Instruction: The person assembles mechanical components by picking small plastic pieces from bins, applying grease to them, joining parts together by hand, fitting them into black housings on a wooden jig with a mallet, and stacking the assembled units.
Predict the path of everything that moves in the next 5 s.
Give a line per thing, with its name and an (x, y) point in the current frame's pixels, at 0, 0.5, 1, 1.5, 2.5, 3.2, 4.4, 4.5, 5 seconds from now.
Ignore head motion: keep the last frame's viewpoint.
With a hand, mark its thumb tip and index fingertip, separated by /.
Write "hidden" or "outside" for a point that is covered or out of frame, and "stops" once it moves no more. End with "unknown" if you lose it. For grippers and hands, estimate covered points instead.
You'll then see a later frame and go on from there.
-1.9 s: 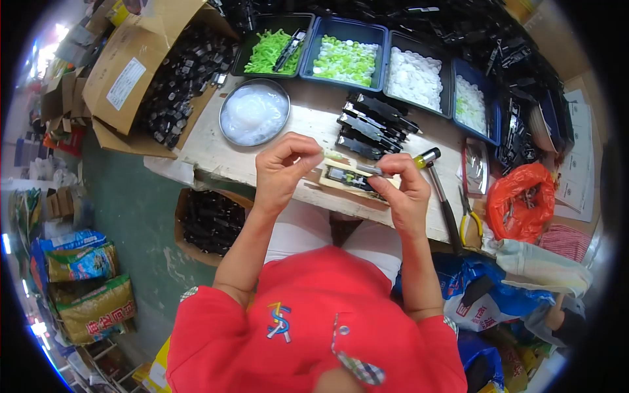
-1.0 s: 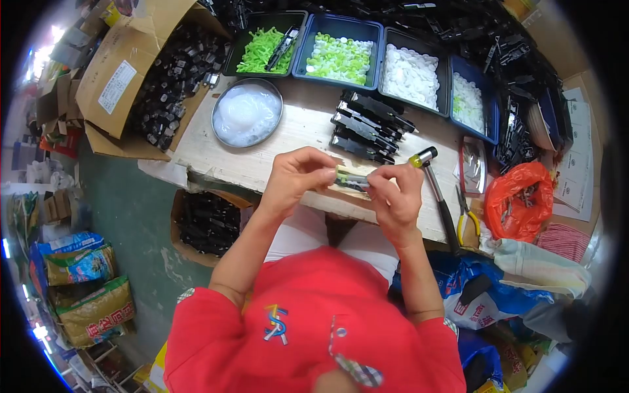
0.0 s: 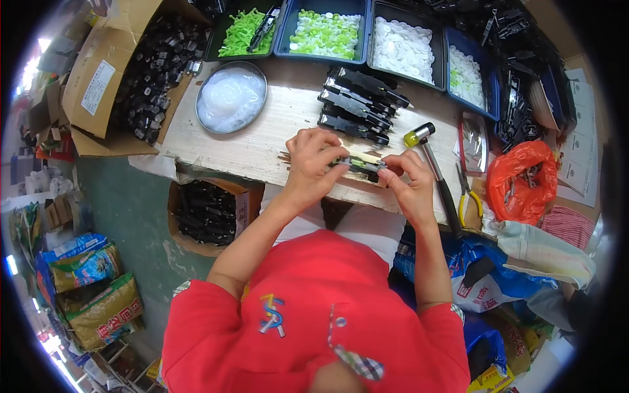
black housing cover: hidden hidden hidden hidden (514, 87) (384, 150) (353, 164) stops
left hand: (343, 168)/(344, 156) (343, 168)/(345, 159) (343, 169)/(345, 164) (343, 170)/(346, 165) (344, 170)/(347, 164) (354, 171)/(356, 144) (321, 170)/(336, 154) (321, 169)/(336, 154) (317, 168)/(340, 158)
right hand: (383, 172)/(385, 165) (377, 171)/(379, 163) (378, 172)/(381, 165) (388, 181)/(379, 170) (506, 92)/(515, 93) (385, 167)/(394, 135) (435, 167)/(436, 162) (436, 167)/(437, 163) (436, 167)/(441, 157)

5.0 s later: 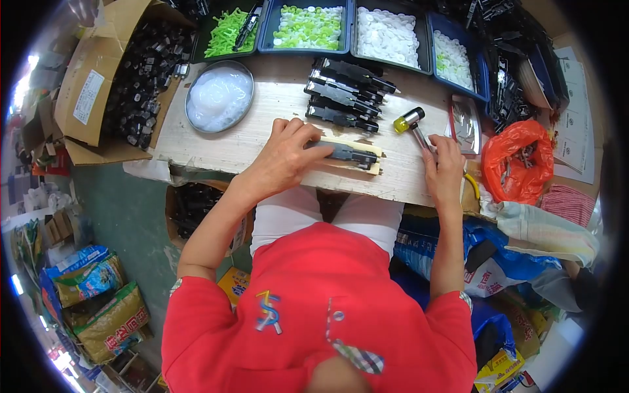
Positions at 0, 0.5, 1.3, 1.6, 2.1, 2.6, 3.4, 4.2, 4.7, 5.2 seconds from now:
yellow-faced mallet: (429, 152) (406, 162) (383, 171) (383, 166) (360, 141) (339, 140) (430, 158) (432, 166) stops
black housing with metal insert: (343, 157) (343, 157) (343, 157) (343, 157) (343, 157) (343, 157) (346, 136) (350, 120) stops
black housing cover: (343, 152) (343, 152) (343, 151) (336, 151) (332, 149) (329, 146) (345, 132) (349, 116) stops
black housing with metal insert: (248, 27) (248, 27) (248, 27) (248, 27) (248, 27) (248, 27) (248, 27) (248, 27) (248, 27) (246, 12)
left hand: (307, 160)/(329, 148) (304, 158)/(337, 152) (314, 160)/(337, 150) (306, 152)/(327, 124) (306, 155)/(320, 127) (341, 197)/(349, 178) (322, 143)/(334, 130) (340, 128)/(331, 79) (344, 128)/(328, 80) (297, 117)/(284, 96)
right hand: (428, 150)/(432, 141) (404, 167)/(403, 152) (382, 176)/(385, 163) (377, 171)/(376, 153) (358, 144)/(357, 137) (335, 143)/(332, 133) (429, 148)/(431, 138) (401, 100)/(401, 89) (258, 28)/(252, 25) (236, 7)/(241, 2)

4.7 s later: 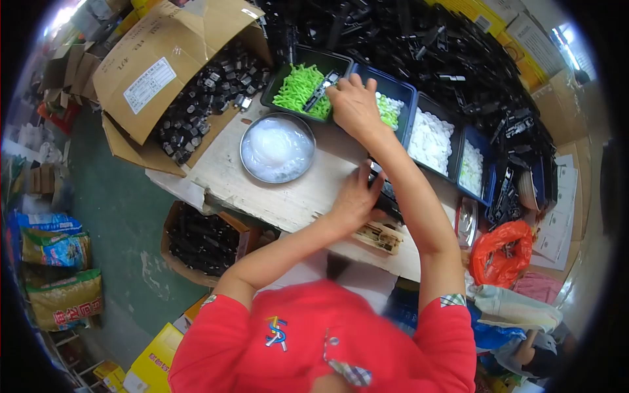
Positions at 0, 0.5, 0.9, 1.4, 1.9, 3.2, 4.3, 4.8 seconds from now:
black housing with metal insert: (319, 92) (324, 76) (358, 127) (365, 230) (378, 235) (384, 245) (402, 249) (402, 249)
small black metal cap: hidden (243, 102) (246, 100) (219, 152) (220, 160) (356, 224) stops
small black metal cap: hidden hidden hidden (228, 154) (217, 163) (226, 162) stops
left hand: (380, 212)/(382, 172) (353, 198)/(348, 176) (250, 102)/(244, 96) (231, 153)/(221, 149) (230, 173)/(225, 164) (351, 222)/(351, 213) (380, 119)/(382, 108) (383, 110)/(380, 103)
right hand: (340, 103)/(334, 97) (323, 69)/(326, 64) (366, 142)/(366, 122) (362, 241)/(360, 222) (348, 243)/(349, 219) (377, 232)/(374, 227) (472, 218)/(474, 212) (472, 220)/(471, 216)

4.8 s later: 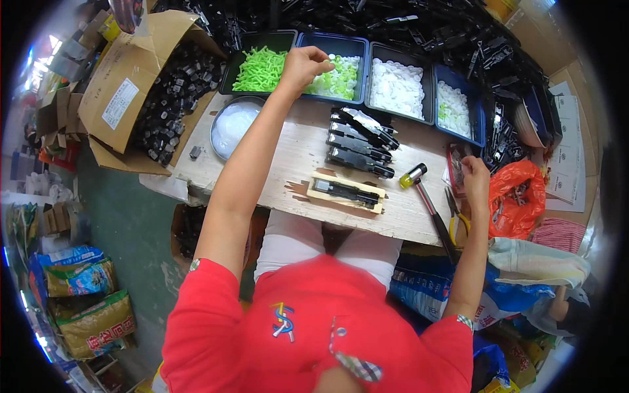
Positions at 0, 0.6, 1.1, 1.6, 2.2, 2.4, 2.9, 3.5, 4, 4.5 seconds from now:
green plastic wheel: (331, 64) (353, 145) (374, 205) (366, 206) (366, 202) (358, 200) (347, 195) (333, 186) hidden hidden
thin metal pin: hidden (464, 162) (386, 182) (361, 193) (363, 194) (390, 202) (350, 194) hidden hidden hidden
left hand: (332, 67)/(328, 62) (351, 147)/(357, 137) (369, 208)/(374, 192) (364, 211)/(366, 184) (364, 208)/(371, 185) (355, 205)/(362, 187) (342, 200)/(348, 187) (322, 181)/(327, 173) (325, 186)/(328, 178) (329, 190)/(328, 181)
right hand: (467, 165)/(465, 162) (467, 164)/(465, 162) (399, 185)/(396, 180) (369, 196)/(368, 191) (371, 201)/(370, 194) (396, 213)/(397, 210) (359, 200)/(360, 195) (343, 188)/(342, 184) stops

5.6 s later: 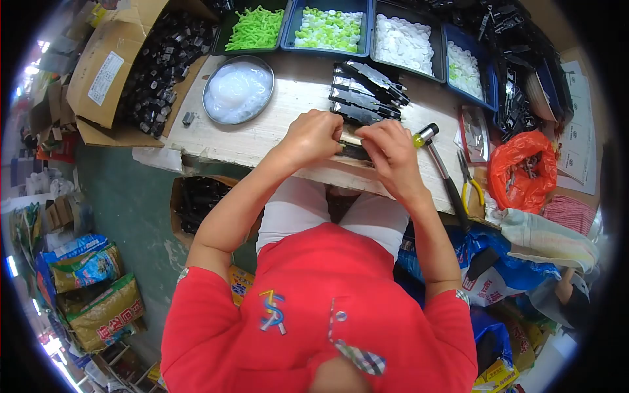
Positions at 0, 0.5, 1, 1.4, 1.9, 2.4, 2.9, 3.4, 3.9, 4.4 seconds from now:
white plastic wheel: hidden hidden hidden hidden hidden hidden hidden (369, 149) (354, 156) (348, 141)
thin metal pin: hidden hidden hidden hidden hidden hidden (478, 130) (382, 139) (355, 153) (350, 142)
left hand: (335, 147)/(331, 138) (336, 148)/(332, 139) (337, 147)/(334, 138) (339, 134)/(335, 128) (397, 45)/(395, 38) (409, 53)/(410, 52) (413, 69)/(414, 65) (365, 154)/(374, 142) (350, 158)/(358, 152) (340, 140)/(351, 135)
right hand: (364, 148)/(359, 137) (376, 307)/(422, 291) (431, 357)/(446, 342) (515, 222)/(504, 238) (481, 128)/(480, 122) (474, 129)/(476, 126) (480, 130)/(479, 128) (388, 136)/(387, 135) (365, 149)/(367, 142) (360, 147)/(359, 139)

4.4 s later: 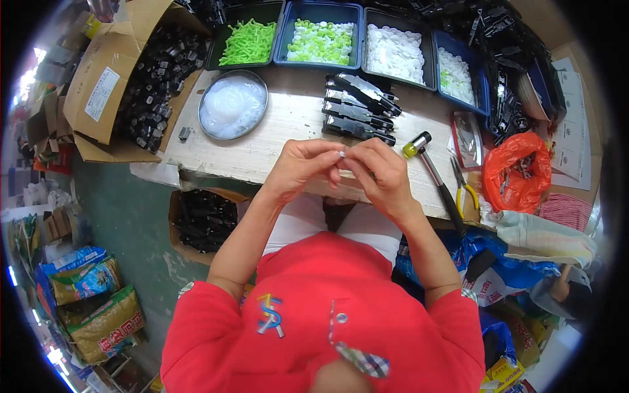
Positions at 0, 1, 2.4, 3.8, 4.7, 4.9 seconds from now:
white plastic wheel: hidden hidden (440, 106) (363, 167) (349, 165) (353, 164)
left hand: (334, 154)/(345, 149) (339, 167)/(341, 155) (442, 109)/(444, 101) (354, 170)/(359, 162) (345, 171)/(350, 164) (340, 168)/(343, 159)
right hand: (354, 160)/(352, 152) (372, 158)/(370, 151) (476, 146)/(473, 141) (373, 163)/(368, 158) (359, 178)/(360, 168) (361, 174)/(363, 167)

